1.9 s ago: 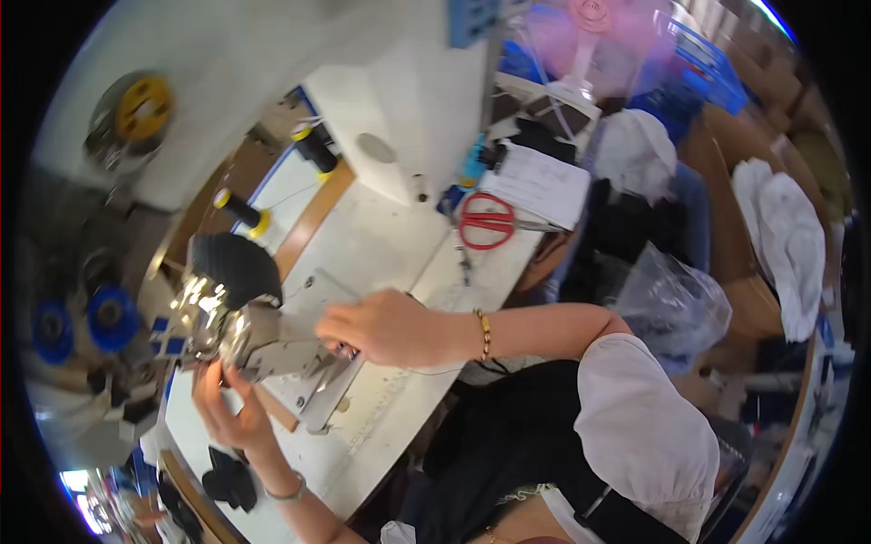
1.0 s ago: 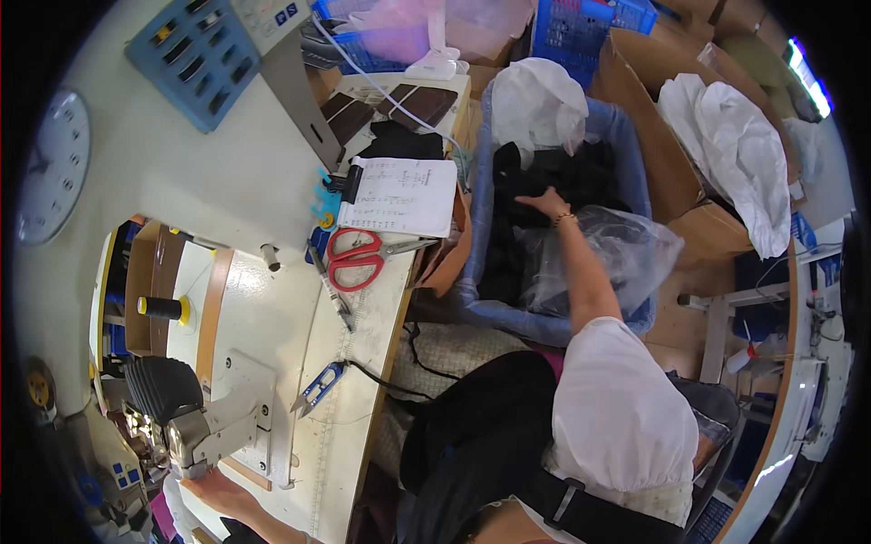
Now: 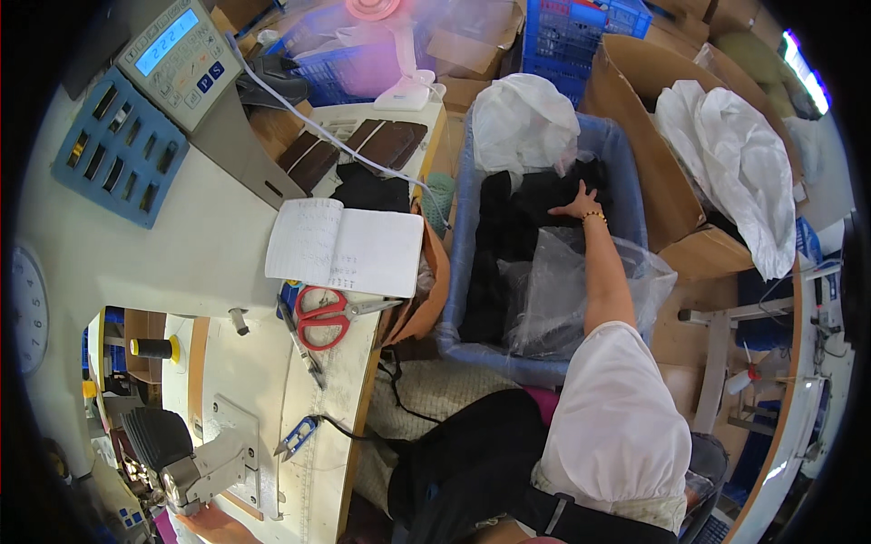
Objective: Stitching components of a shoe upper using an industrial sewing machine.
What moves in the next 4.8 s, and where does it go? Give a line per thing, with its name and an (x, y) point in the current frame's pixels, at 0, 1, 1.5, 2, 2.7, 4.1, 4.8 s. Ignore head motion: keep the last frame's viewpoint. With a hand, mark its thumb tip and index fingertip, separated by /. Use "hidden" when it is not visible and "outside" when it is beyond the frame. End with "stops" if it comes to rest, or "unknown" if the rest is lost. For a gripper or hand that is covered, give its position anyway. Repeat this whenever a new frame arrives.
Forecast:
bunch of black ribbed shoe pieces: (542, 194) (506, 198) (550, 176) (241, 374) (251, 395) (251, 395) hidden
bunch of black ribbed shoe pieces: hidden hidden hidden hidden (583, 189) (492, 262) (226, 387)
left hand: (176, 514)/(173, 492) (174, 515)/(169, 492) (193, 498)/(186, 479) (199, 511)/(181, 509) (248, 437)/(230, 433) (260, 472)/(254, 468) (255, 463)/(220, 445)
right hand: (549, 215)/(584, 181) (506, 226)/(518, 191) (559, 182)/(573, 168) (262, 405)/(244, 373) (574, 215)/(597, 176) (486, 252)/(486, 236) (207, 371)/(181, 350)

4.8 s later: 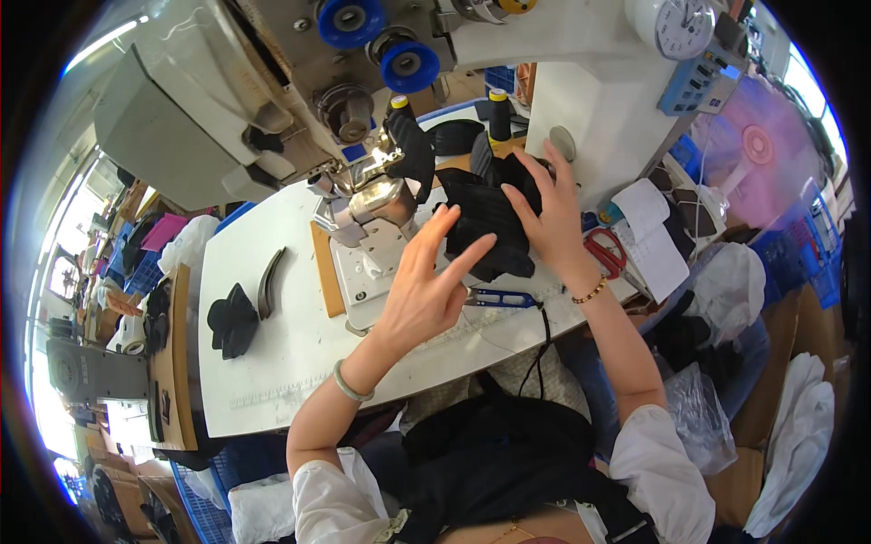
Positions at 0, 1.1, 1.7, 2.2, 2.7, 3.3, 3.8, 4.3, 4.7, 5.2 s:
bunch of black ribbed shoe pieces: (487, 211) (506, 216) (491, 210) (486, 201) stops
bunch of black ribbed shoe pieces: hidden (700, 368) (690, 365) (687, 364) (743, 363) (531, 170) (495, 183) (523, 225) (546, 237) (546, 237)
left hand: (449, 277)/(477, 233) (444, 263)/(448, 251) (420, 247)/(425, 228) (421, 290)/(434, 279) (434, 297)/(451, 286) (426, 304)/(451, 296) (473, 220)/(476, 197) (463, 220)/(481, 189) (450, 287)/(475, 260) (404, 282)/(433, 254)
right hand: (511, 187)/(519, 155) (669, 363)/(699, 369) (663, 361)/(684, 358) (674, 361)/(677, 361) (742, 371)/(746, 371) (561, 223)/(568, 198) (517, 188)/(527, 167) (632, 226)/(633, 217) (709, 356)/(736, 352) (651, 317)/(680, 303)

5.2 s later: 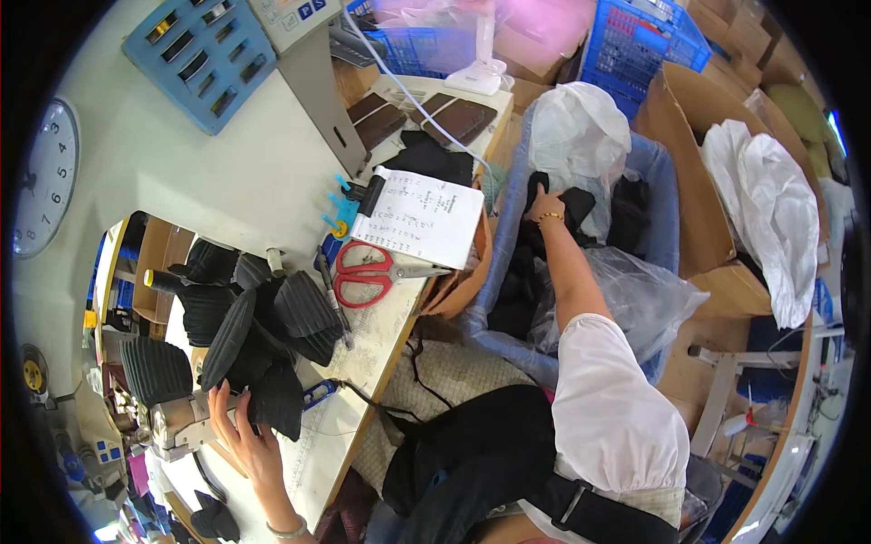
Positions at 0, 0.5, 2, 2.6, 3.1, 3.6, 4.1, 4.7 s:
bunch of black ribbed shoe pieces: (547, 193) (563, 190) (207, 317) (221, 320) stops
bunch of black ribbed shoe pieces: hidden (551, 234) (551, 234) (551, 234) (560, 204) (558, 187) (565, 207) (556, 226)
left hand: (253, 425)/(244, 395) (256, 426)/(246, 393) (278, 388)/(272, 360) (341, 417)/(338, 394) (320, 442)/(320, 420) (320, 444)/(320, 423) (322, 438)/(322, 416) (324, 438)/(323, 419)
right hand: (521, 219)/(541, 182) (550, 209)/(563, 193) (194, 298)/(204, 249) (571, 213)/(605, 183) (532, 229)/(564, 196) (540, 221)/(540, 187) (538, 238)/(541, 208) (542, 226)/(536, 223)

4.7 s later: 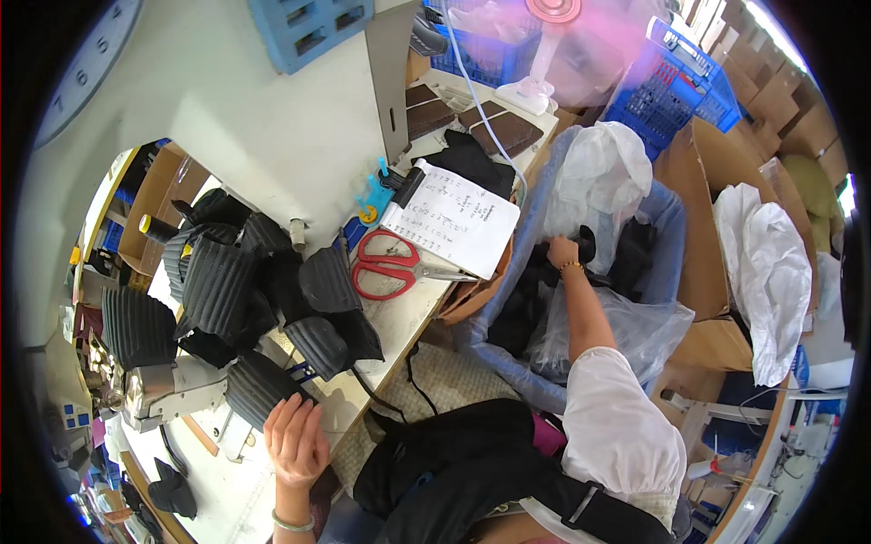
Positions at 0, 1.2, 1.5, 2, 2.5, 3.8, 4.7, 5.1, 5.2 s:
blue thread snips: (302, 371) (302, 371) (302, 371) (302, 371) hidden (397, 424) (285, 479) (239, 434) (234, 432)
bunch of black ribbed shoe pieces: (566, 252) (206, 341) (189, 311) (216, 304) (225, 304) (207, 301) stops
black ribbed shoe piece: (261, 388) (227, 474) (227, 474) (227, 474) (227, 474) (243, 450) (146, 511) (123, 467) (120, 467)
left hand: (312, 427)/(315, 407) (299, 445)/(252, 454) (283, 377)/(209, 335) (254, 345)/(231, 327) (252, 327)/(232, 279) (278, 407)/(272, 397) (170, 433)/(171, 427) (178, 418)/(170, 407) (176, 419)/(166, 409)
right hand: (551, 249)/(545, 245) (300, 295)/(229, 302) (290, 289)/(229, 314) (332, 357)/(305, 350) (345, 379)/(331, 360) (401, 438)/(393, 425) (242, 445)/(190, 450) (204, 405)/(159, 409) (196, 406)/(155, 408)

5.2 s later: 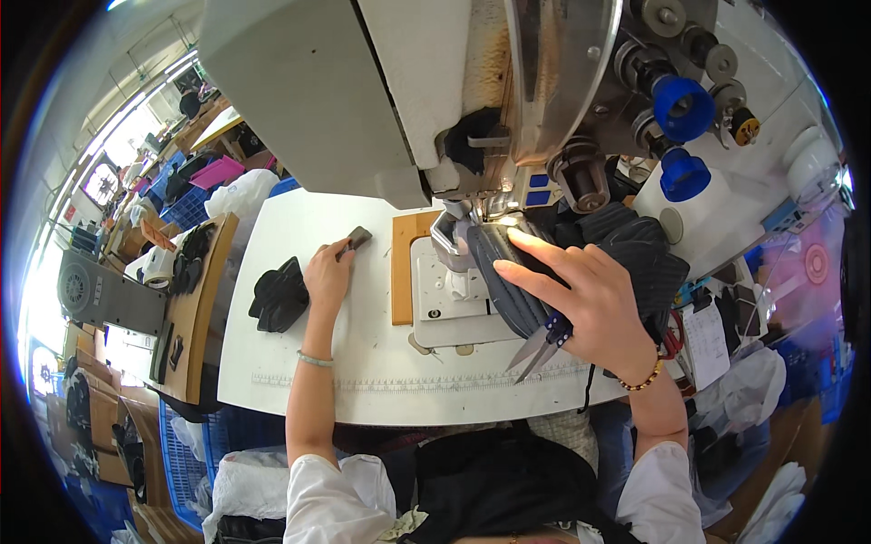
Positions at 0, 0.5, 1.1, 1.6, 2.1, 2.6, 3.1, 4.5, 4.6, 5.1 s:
blue thread snips: (543, 345) (547, 353) (549, 348) (555, 344) (560, 331) (567, 327) (564, 321) (567, 315) (567, 317) (552, 321)
black ribbed shoe piece: (517, 275) (522, 277) (524, 274) (529, 270) (529, 263) (529, 263) (531, 263) (530, 263) (531, 264) (520, 262)
curved brown leather strip: (354, 241) (461, 307) (495, 311) (502, 311) (510, 306) (514, 303) (516, 302) (515, 298) (516, 299) (505, 297)
left hand: (349, 257)/(347, 240) (437, 322)/(462, 260) (461, 304)/(489, 271) (461, 301)/(490, 263) (457, 293)/(484, 249) (461, 298)/(486, 250) (464, 282)/(482, 245) (466, 279)/(482, 252) (470, 282)/(485, 255) (462, 274)/(483, 253)
right hand: (536, 299)/(511, 263) (539, 299)/(515, 266) (532, 306)/(521, 263) (535, 306)/(524, 261) (534, 295)/(522, 254) (533, 303)/(527, 253) (535, 295)/(525, 254) (534, 300)/(521, 257) (536, 300)/(522, 255) (540, 290)/(517, 250)

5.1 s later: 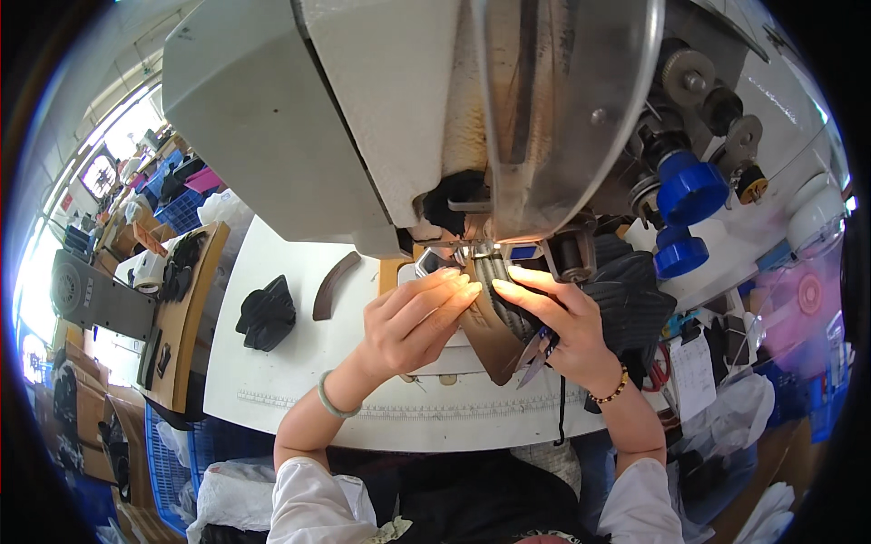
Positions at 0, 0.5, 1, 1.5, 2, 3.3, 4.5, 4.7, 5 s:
blue thread snips: (536, 354) (571, 237) (577, 234) (584, 230) (590, 227) (552, 350) (559, 348) (556, 347) (543, 345)
left hand: (449, 305)/(471, 287) (424, 236)/(426, 225) (442, 236)/(437, 221) (423, 227)/(416, 211) (165, 264)/(170, 259) (455, 328)/(477, 300) (461, 332)/(481, 306) (459, 326)/(476, 299) (449, 321)/(471, 290)
right hand: (526, 323)/(505, 286) (551, 239)/(557, 210) (535, 238)/(536, 226) (541, 236)/(537, 219) (587, 223)/(589, 190) (553, 320)/(512, 299) (543, 321)/(517, 297) (539, 323)/(513, 297) (535, 317)/(510, 288)

